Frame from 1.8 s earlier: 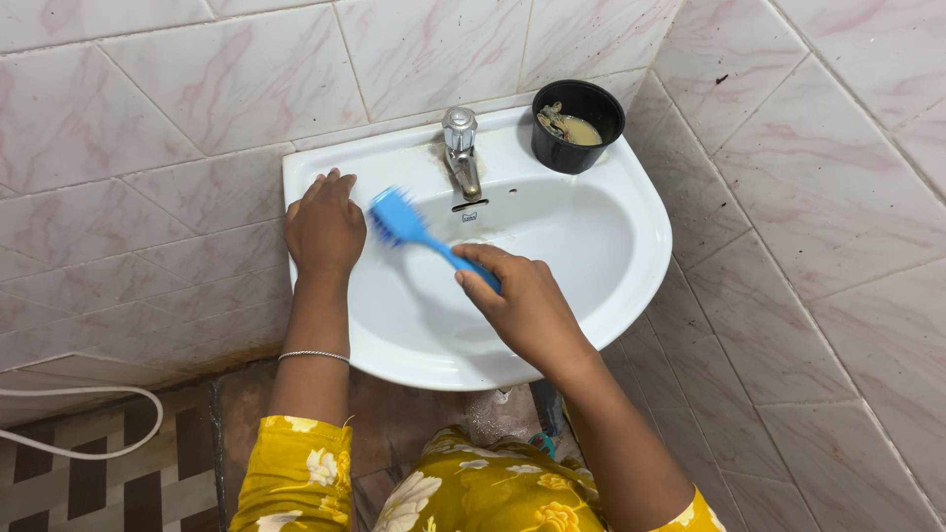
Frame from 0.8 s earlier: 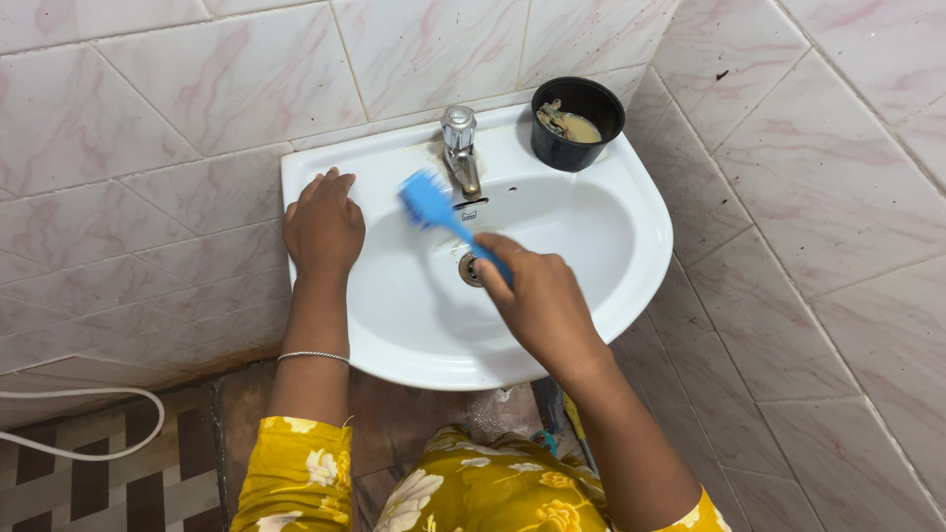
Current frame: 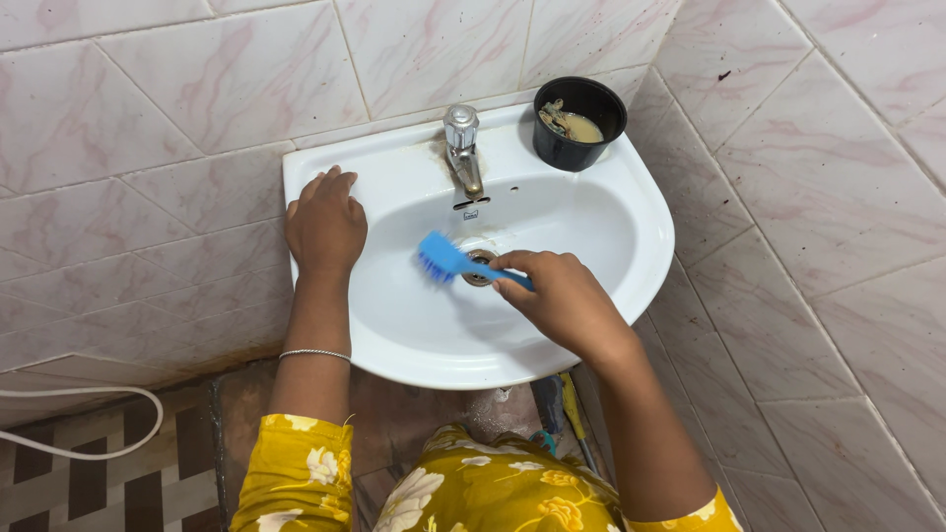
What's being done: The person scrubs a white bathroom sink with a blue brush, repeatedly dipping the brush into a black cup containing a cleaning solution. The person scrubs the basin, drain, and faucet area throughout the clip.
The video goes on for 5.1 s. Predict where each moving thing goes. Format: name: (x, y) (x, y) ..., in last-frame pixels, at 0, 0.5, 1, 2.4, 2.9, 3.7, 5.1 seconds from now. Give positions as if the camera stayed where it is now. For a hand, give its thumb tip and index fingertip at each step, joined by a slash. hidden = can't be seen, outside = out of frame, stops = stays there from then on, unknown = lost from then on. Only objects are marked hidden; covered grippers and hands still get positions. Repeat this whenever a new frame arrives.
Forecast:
blue scrub brush: (471, 267) (458, 274) (478, 271) (489, 265) (493, 265) (476, 277) (526, 257)
left hand: (348, 202)/(350, 178) (347, 201)/(349, 178) (347, 201)/(347, 176) (349, 201)/(347, 175) (350, 201)/(347, 174) (350, 200)/(348, 175) (386, 207)/(377, 179)
right hand: (497, 287)/(494, 269) (474, 290)/(471, 273) (486, 290)/(481, 276) (498, 288)/(495, 273) (503, 282)/(503, 270) (493, 293)/(490, 279) (525, 271)/(527, 258)

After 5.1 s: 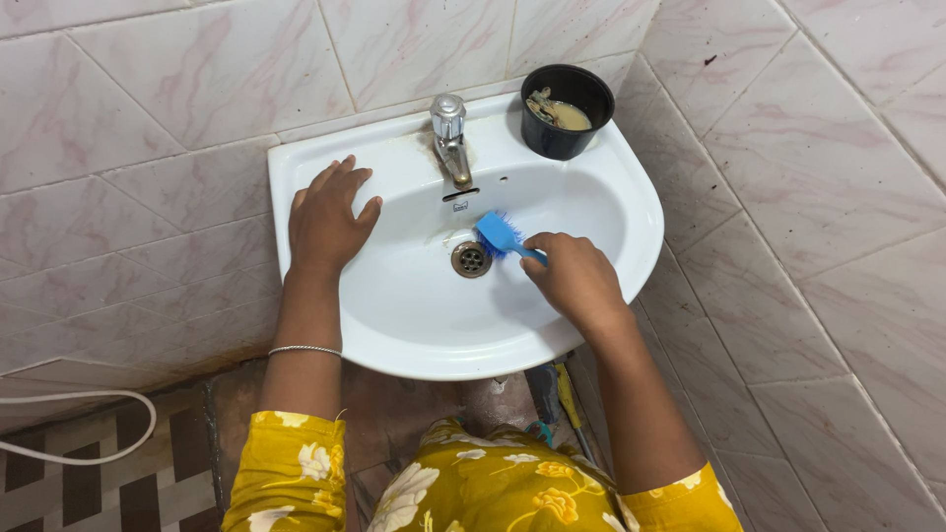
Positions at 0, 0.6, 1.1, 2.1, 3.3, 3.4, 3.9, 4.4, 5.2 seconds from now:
blue scrub brush: (517, 248) (514, 255) (501, 258) (514, 254) (531, 259) (555, 233) (553, 236) (547, 226) (534, 224)
left hand: (376, 203)/(365, 175) (377, 202)/(368, 174) (390, 211)/(388, 175) stops
right hand: (517, 263)/(519, 250) (517, 270)/(520, 258) (512, 269)/(512, 256) (535, 267)/(538, 255) (551, 288)/(542, 262) (565, 268)/(565, 242) (567, 273)/(574, 250) (560, 260)/(570, 241) (550, 257)/(559, 237)

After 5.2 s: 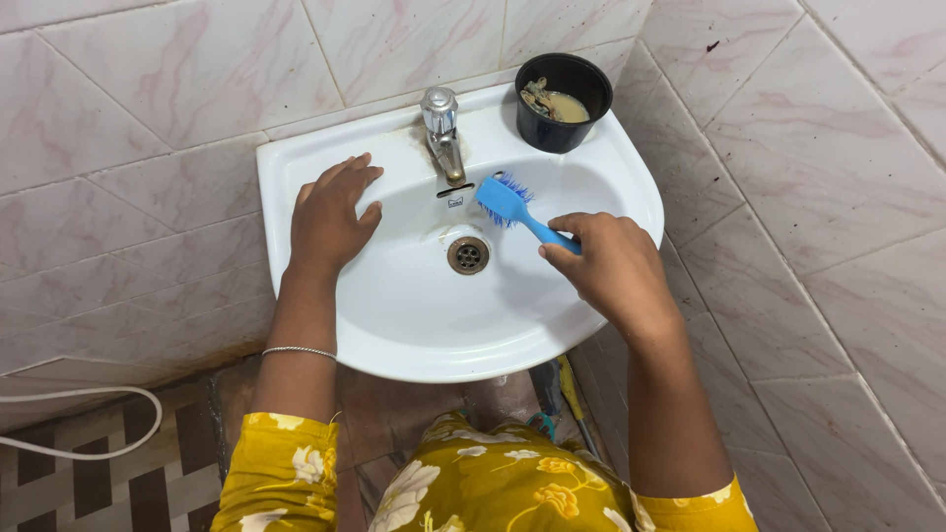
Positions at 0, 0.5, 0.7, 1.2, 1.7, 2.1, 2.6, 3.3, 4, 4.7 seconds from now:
blue scrub brush: (529, 222) (526, 216) (521, 239) (519, 233) (514, 218) (499, 225) (505, 223) (526, 201) (540, 217) (523, 245)
right hand: (546, 256)/(555, 235) (553, 255)/(561, 236) (531, 258)/(539, 237) (532, 255)/(541, 235) (545, 250)/(550, 234) (514, 256)/(520, 239) (527, 254)/(538, 238) (557, 243)/(560, 224) (569, 252)/(575, 235) (542, 265)/(548, 250)

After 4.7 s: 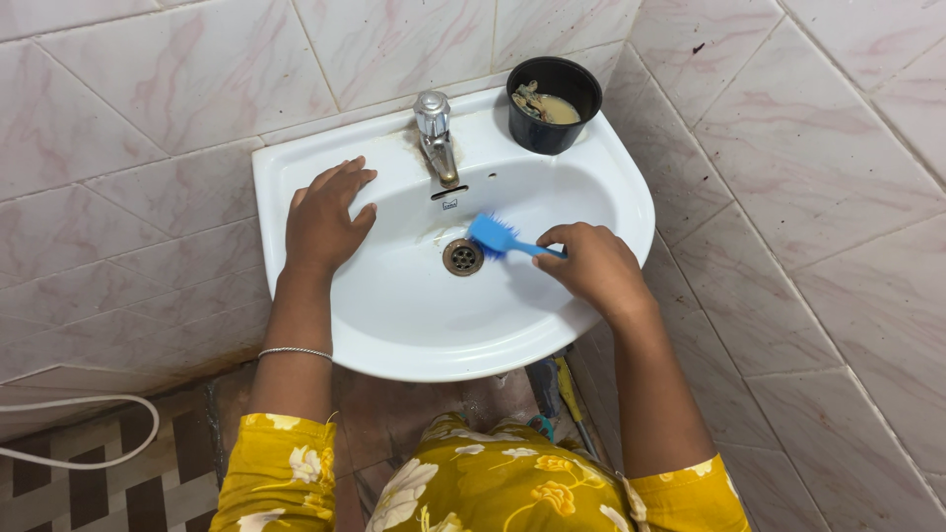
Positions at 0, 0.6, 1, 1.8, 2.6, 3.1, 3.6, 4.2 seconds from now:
blue scrub brush: (517, 245) (525, 200) (532, 211) (568, 204) (521, 241) (480, 277) (483, 290) (510, 271)
right hand: (536, 265)/(542, 249) (558, 236)/(562, 212) (562, 237)/(566, 216) (591, 232)/(601, 213) (535, 258)/(536, 245) (513, 279)/(511, 268) (537, 279)/(525, 279) (556, 279)/(550, 258)

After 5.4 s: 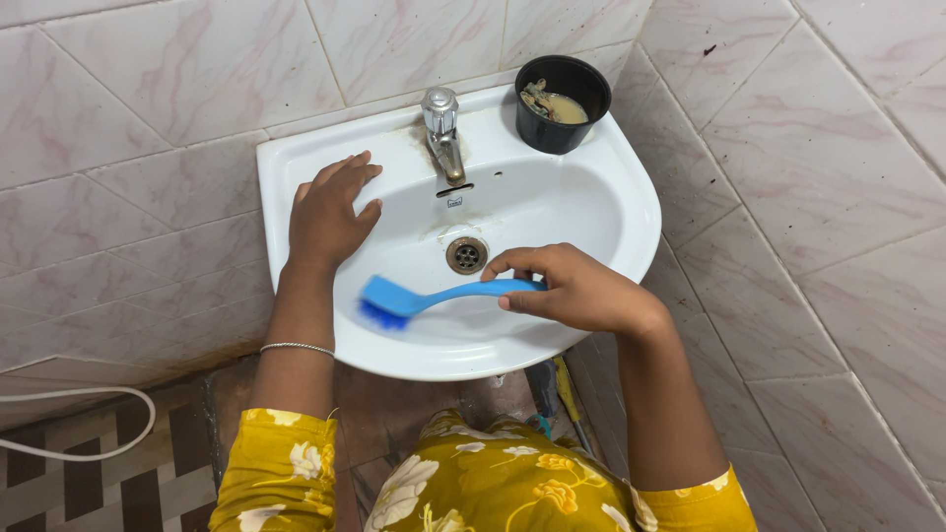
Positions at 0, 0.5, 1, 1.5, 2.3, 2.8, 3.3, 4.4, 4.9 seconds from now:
blue scrub brush: (433, 299) (420, 291) (453, 287) (518, 271) (580, 231) (467, 299) (496, 286) (508, 263) (518, 255)
right hand: (509, 305)/(496, 281) (496, 295)/(484, 275) (511, 288)/(501, 266) (549, 275)/(547, 258) (592, 258)/(592, 237) (519, 312)/(509, 285) (531, 293)/(528, 273) (528, 275)/(526, 257) (530, 277)/(526, 256)

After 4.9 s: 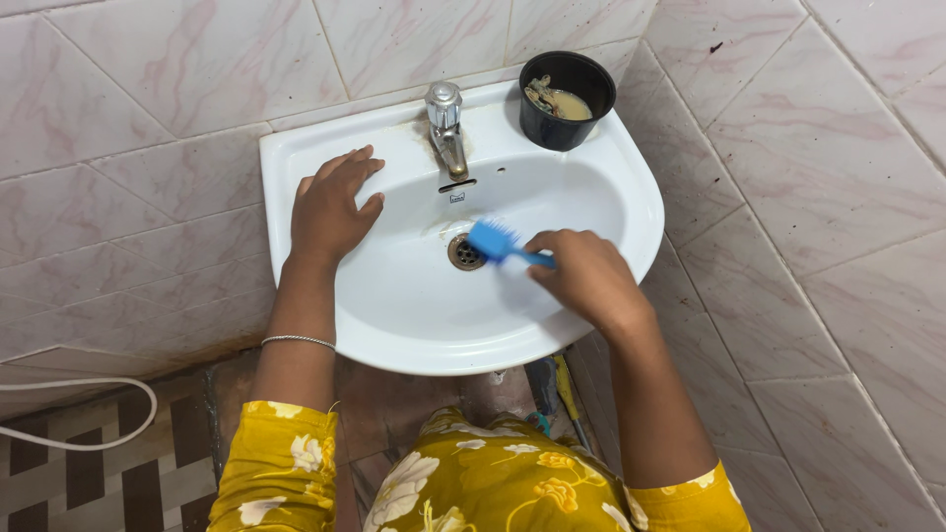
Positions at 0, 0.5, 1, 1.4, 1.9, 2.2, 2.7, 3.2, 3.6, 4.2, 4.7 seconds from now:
blue scrub brush: (517, 253) (513, 248) (428, 285) (580, 233) (485, 294) (595, 224) (644, 168) (650, 186) (667, 115) (598, 110) (599, 104)
right hand: (529, 275)/(526, 254) (531, 266)/(532, 247) (486, 287)/(478, 275) (604, 257)/(601, 231) (538, 315)/(528, 292) (619, 255)/(617, 233) (674, 202)/(678, 188) (683, 218)/(681, 202) (695, 179)/(704, 152) (615, 112)/(616, 116) (617, 109)/(626, 105)

